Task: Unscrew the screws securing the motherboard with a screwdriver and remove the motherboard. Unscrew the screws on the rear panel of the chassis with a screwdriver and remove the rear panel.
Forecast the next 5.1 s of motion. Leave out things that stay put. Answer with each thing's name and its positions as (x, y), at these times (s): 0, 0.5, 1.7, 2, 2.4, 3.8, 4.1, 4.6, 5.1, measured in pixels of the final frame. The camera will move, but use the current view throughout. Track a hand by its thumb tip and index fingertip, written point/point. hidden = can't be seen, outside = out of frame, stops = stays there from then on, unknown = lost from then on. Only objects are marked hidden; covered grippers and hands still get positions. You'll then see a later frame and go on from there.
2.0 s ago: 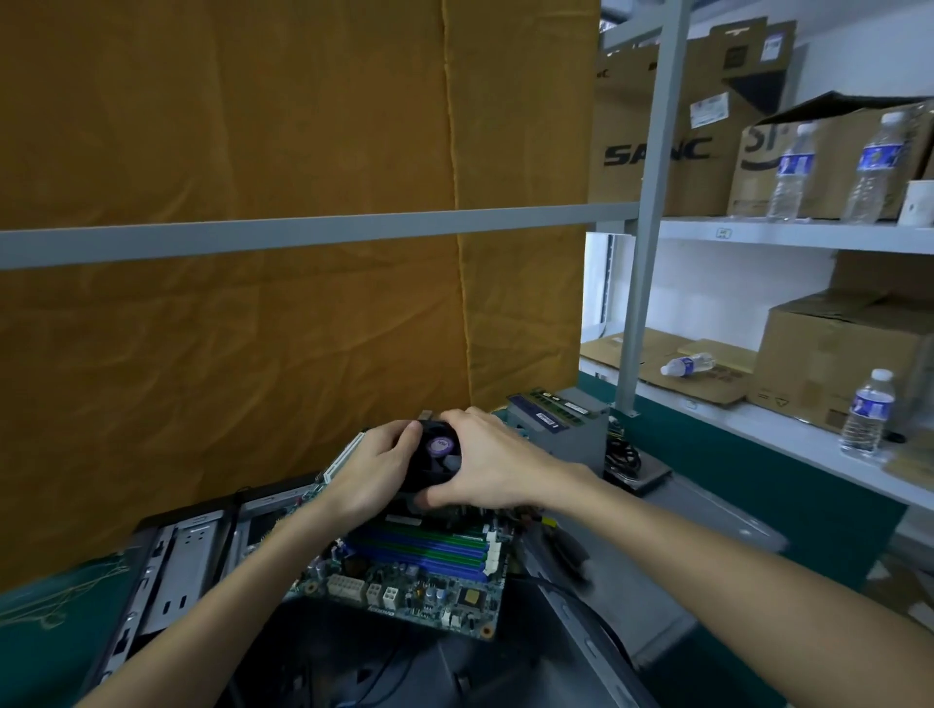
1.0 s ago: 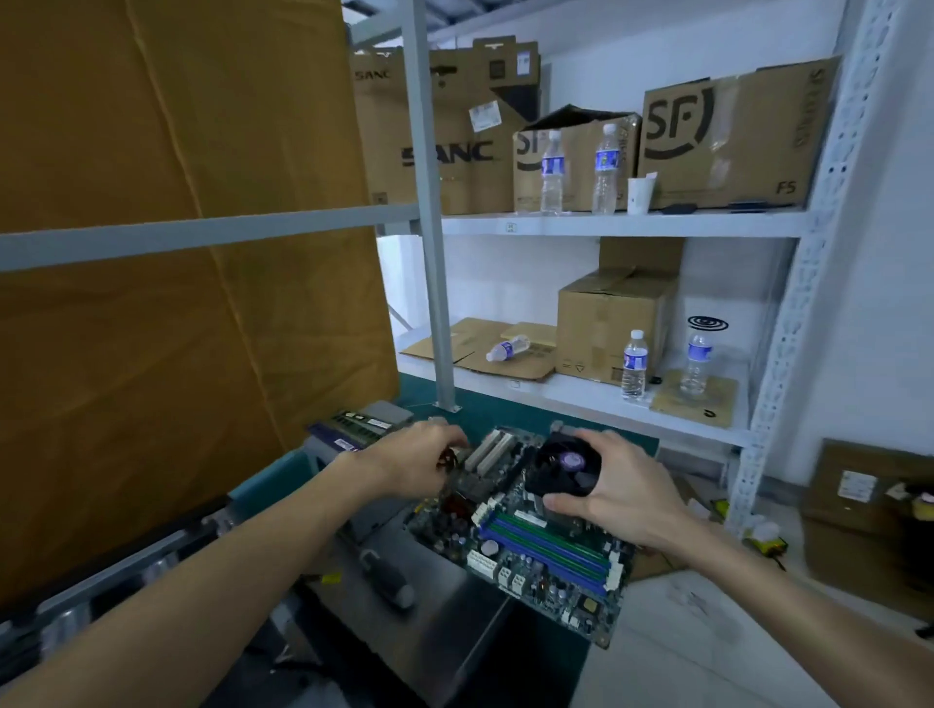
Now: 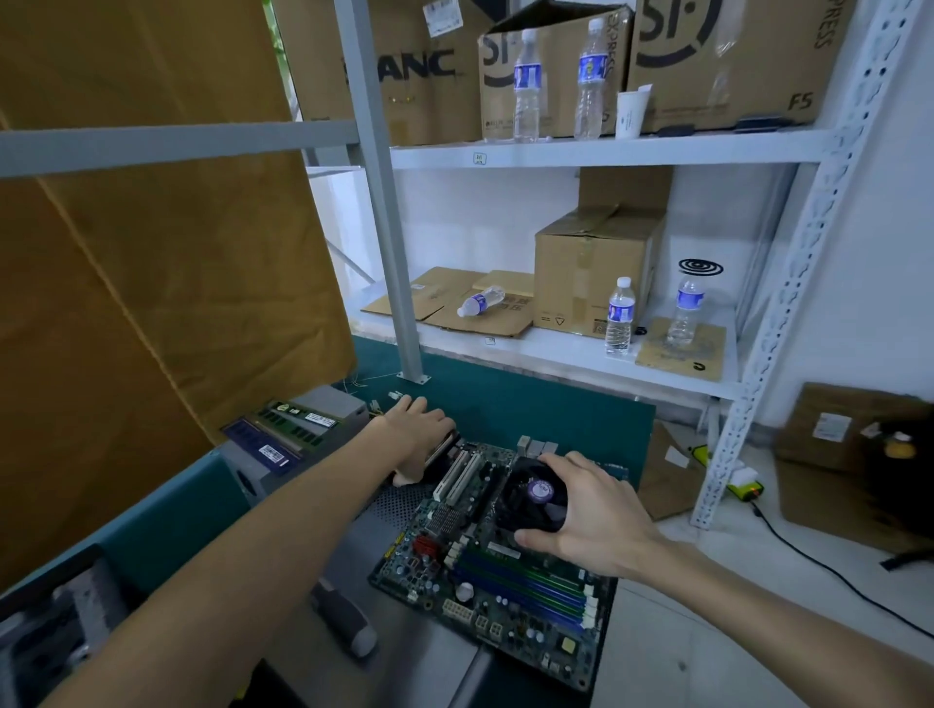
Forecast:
green motherboard with CPU fan: (499, 552) (448, 553) (463, 549) stops
open metal computer chassis: (66, 642) (66, 642) (66, 642) (66, 642) outside outside stops
left hand: (402, 474)/(447, 420) (402, 473)/(450, 420) (207, 556)/(262, 544) outside/(123, 618) outside/(114, 614) outside outside outside outside
right hand: (510, 531)/(534, 450) (446, 526)/(481, 460) (305, 622)/(334, 576) (335, 615)/(355, 616) (347, 617)/(371, 617) outside outside outside (150, 571)/(148, 590)

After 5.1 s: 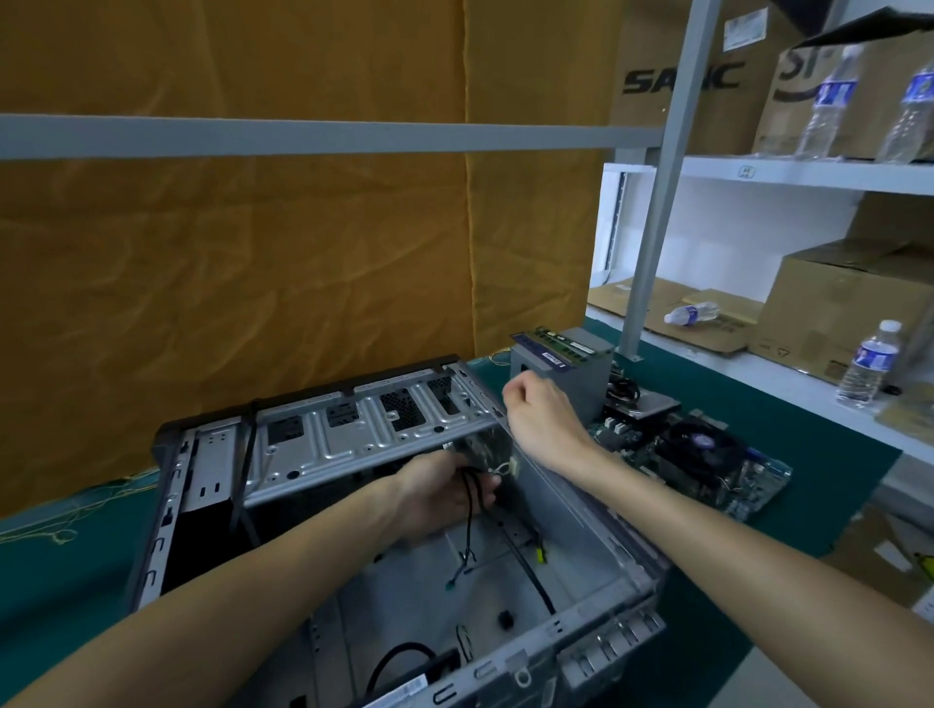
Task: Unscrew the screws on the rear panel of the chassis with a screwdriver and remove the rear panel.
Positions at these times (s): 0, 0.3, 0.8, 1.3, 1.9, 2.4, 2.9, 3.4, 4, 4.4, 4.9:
bundle of black case cables: (474, 489) (473, 489) (494, 503) (499, 499) (498, 504) (505, 491) (515, 496) (514, 495) (523, 498) (526, 507) (526, 507)
left hand: (468, 470)/(486, 475) (465, 474)/(482, 476) (497, 490)/(518, 495) (489, 482)/(521, 488) (490, 487)/(525, 493) (496, 487)/(533, 493) (497, 490)/(520, 495) (495, 482)/(503, 495) (502, 514)/(503, 527) (300, 439)/(283, 421) (384, 468)/(375, 504)
right hand: (510, 385)/(500, 397) (506, 392)/(499, 409) (499, 395)/(500, 415) (499, 396)/(502, 414) (496, 402)/(502, 411) (496, 404)/(501, 409) (500, 404)/(501, 413) (502, 404)/(501, 412) (496, 406)/(503, 408) (481, 408)/(490, 401) (445, 433)/(424, 373)

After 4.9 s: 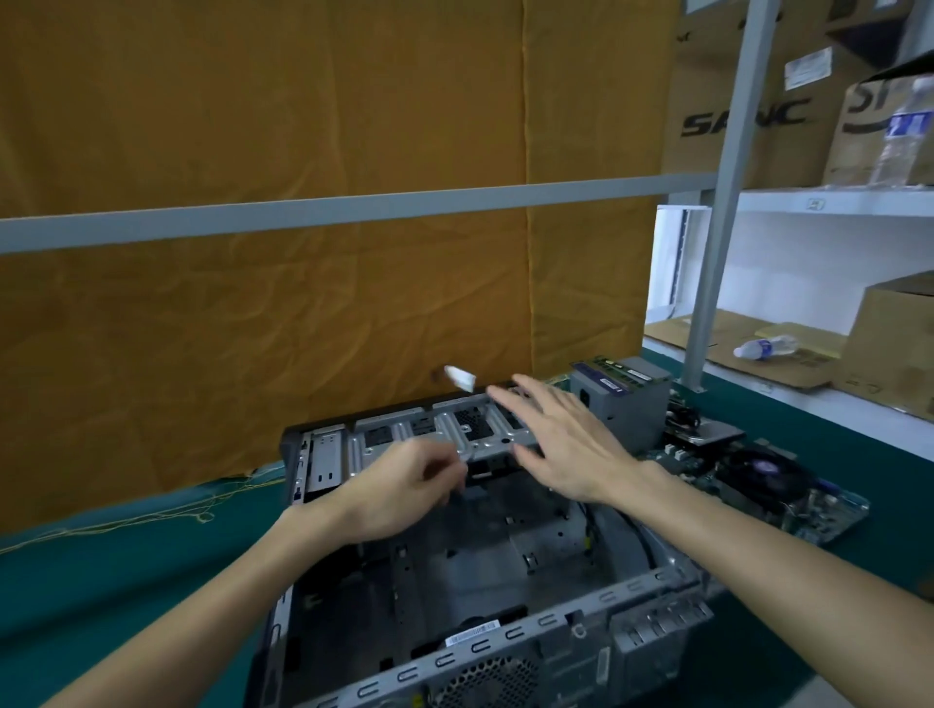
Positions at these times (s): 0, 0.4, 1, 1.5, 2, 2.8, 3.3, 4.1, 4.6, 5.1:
open metal computer chassis: (474, 555) (474, 555) (474, 555) (474, 555) (454, 537) (371, 538) (371, 552) (371, 552) (371, 552) (378, 551)
bundle of black case cables: (588, 518) (588, 518) (546, 478) (553, 476) (481, 463) stops
left hand: (463, 462)/(456, 490) (484, 424)/(473, 449) (539, 483)/(537, 499) (550, 481)/(537, 508) (523, 484)/(522, 492) (371, 467)/(415, 420) (580, 484)/(551, 509) (618, 544)/(559, 506) (569, 501)/(542, 530) (562, 490)/(539, 526)
right hand: (512, 440)/(495, 388) (505, 408)/(511, 442) (580, 537)/(565, 473) (574, 537)/(571, 502) (577, 461)/(581, 432) (545, 452)/(519, 437) (573, 469)/(573, 460) (598, 523)/(594, 478) (572, 464)/(592, 492) (584, 480)/(576, 461)

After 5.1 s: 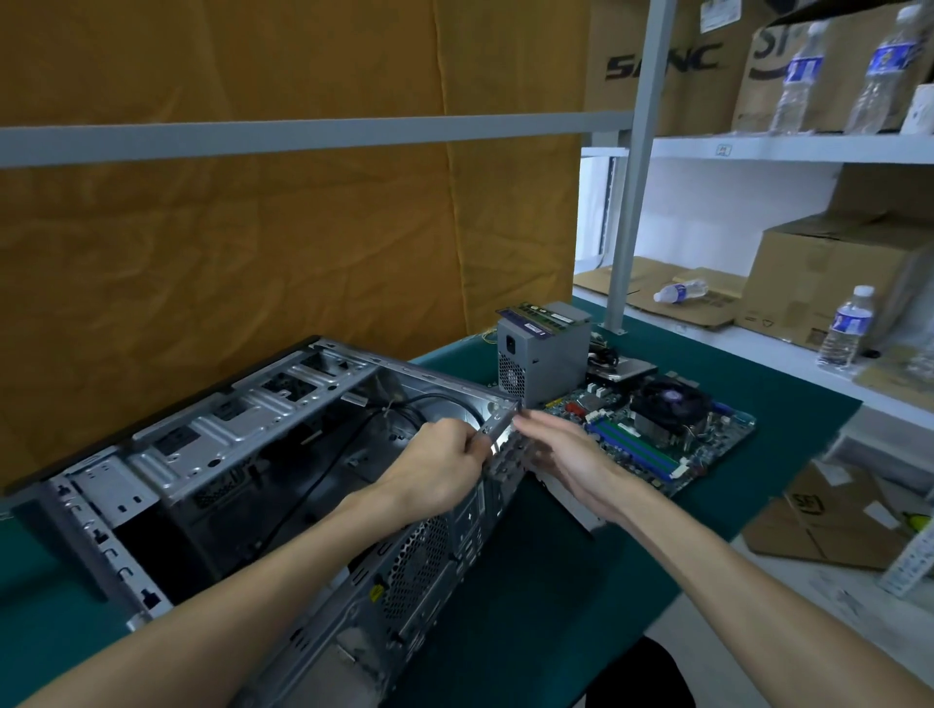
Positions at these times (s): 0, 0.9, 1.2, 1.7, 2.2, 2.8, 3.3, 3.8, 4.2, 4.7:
open metal computer chassis: (299, 511) (282, 495) (288, 497) (292, 500) (284, 497) (273, 499) (334, 484) (321, 484) (313, 495) (313, 495)
grey and white screwdriver: hidden hidden hidden (562, 436) (502, 408) (393, 414) (425, 426) (497, 576) (504, 628) (495, 631)
left hand: (482, 431)/(461, 468) (435, 454)/(426, 464) (442, 449)/(419, 469) (441, 444)/(425, 450) (410, 454)/(381, 461) (388, 571)/(373, 574) (389, 548)/(378, 544) (409, 562)/(363, 524) (405, 570)/(365, 520) unknown
right hand: (504, 420)/(498, 404) (421, 423)/(444, 445) (529, 430)/(542, 450) (568, 446)/(587, 451) (485, 425)/(509, 453) (377, 473)/(411, 429) (406, 467)/(437, 429) (479, 592)/(502, 610) (488, 642)/(535, 659) (477, 641)/(537, 651)

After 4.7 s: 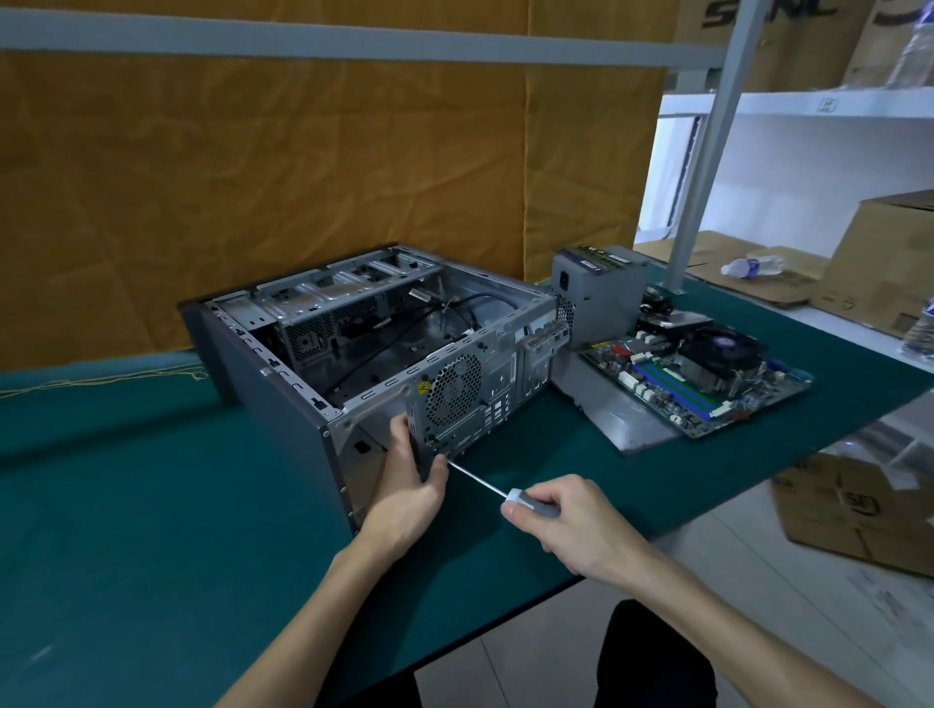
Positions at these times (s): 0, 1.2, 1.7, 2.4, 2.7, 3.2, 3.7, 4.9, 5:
right hand: (504, 505)/(557, 524) (495, 497)/(516, 510) (500, 504)/(526, 534) (500, 528)/(533, 530) (501, 509)/(504, 539) (503, 528)/(519, 528) (501, 522)/(516, 508) (514, 517)/(534, 511) (527, 511)/(544, 528)

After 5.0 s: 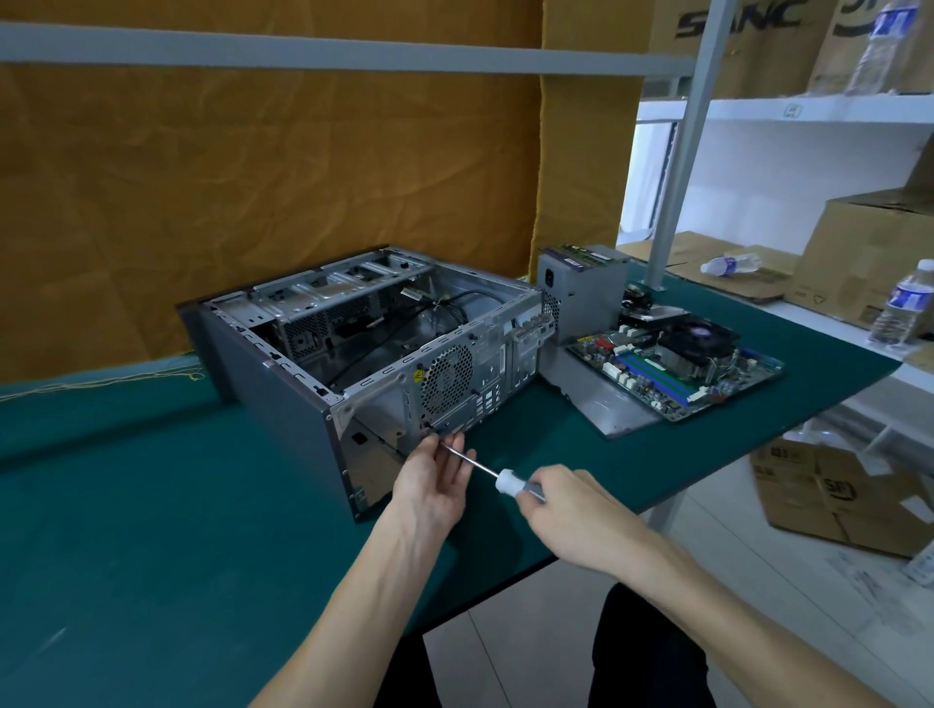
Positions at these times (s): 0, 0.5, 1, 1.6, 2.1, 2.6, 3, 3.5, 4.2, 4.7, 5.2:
grey and white screwdriver: (512, 485) (508, 482) (508, 481) (513, 480) (513, 484) (580, 497) (565, 438) (598, 381) (601, 371) (523, 476) (516, 478)
left hand: (439, 437)/(449, 437) (445, 435)/(450, 437) (446, 434)/(453, 436) (446, 435)/(453, 438) (445, 437)/(453, 438) (464, 428)/(473, 429) (521, 451)/(527, 437) (449, 432)/(447, 444) (438, 430)/(416, 440) (441, 436)/(421, 439) (446, 427)/(421, 430)
right hand: (518, 489)/(534, 505) (510, 498)/(527, 476) (508, 495)/(523, 470) (509, 482)/(520, 475) (508, 490)/(510, 469) (574, 511)/(579, 504) (525, 437)/(528, 444) (582, 384)/(588, 396) (586, 379)/(594, 391) (500, 481)/(509, 489) (497, 484)/(513, 494)

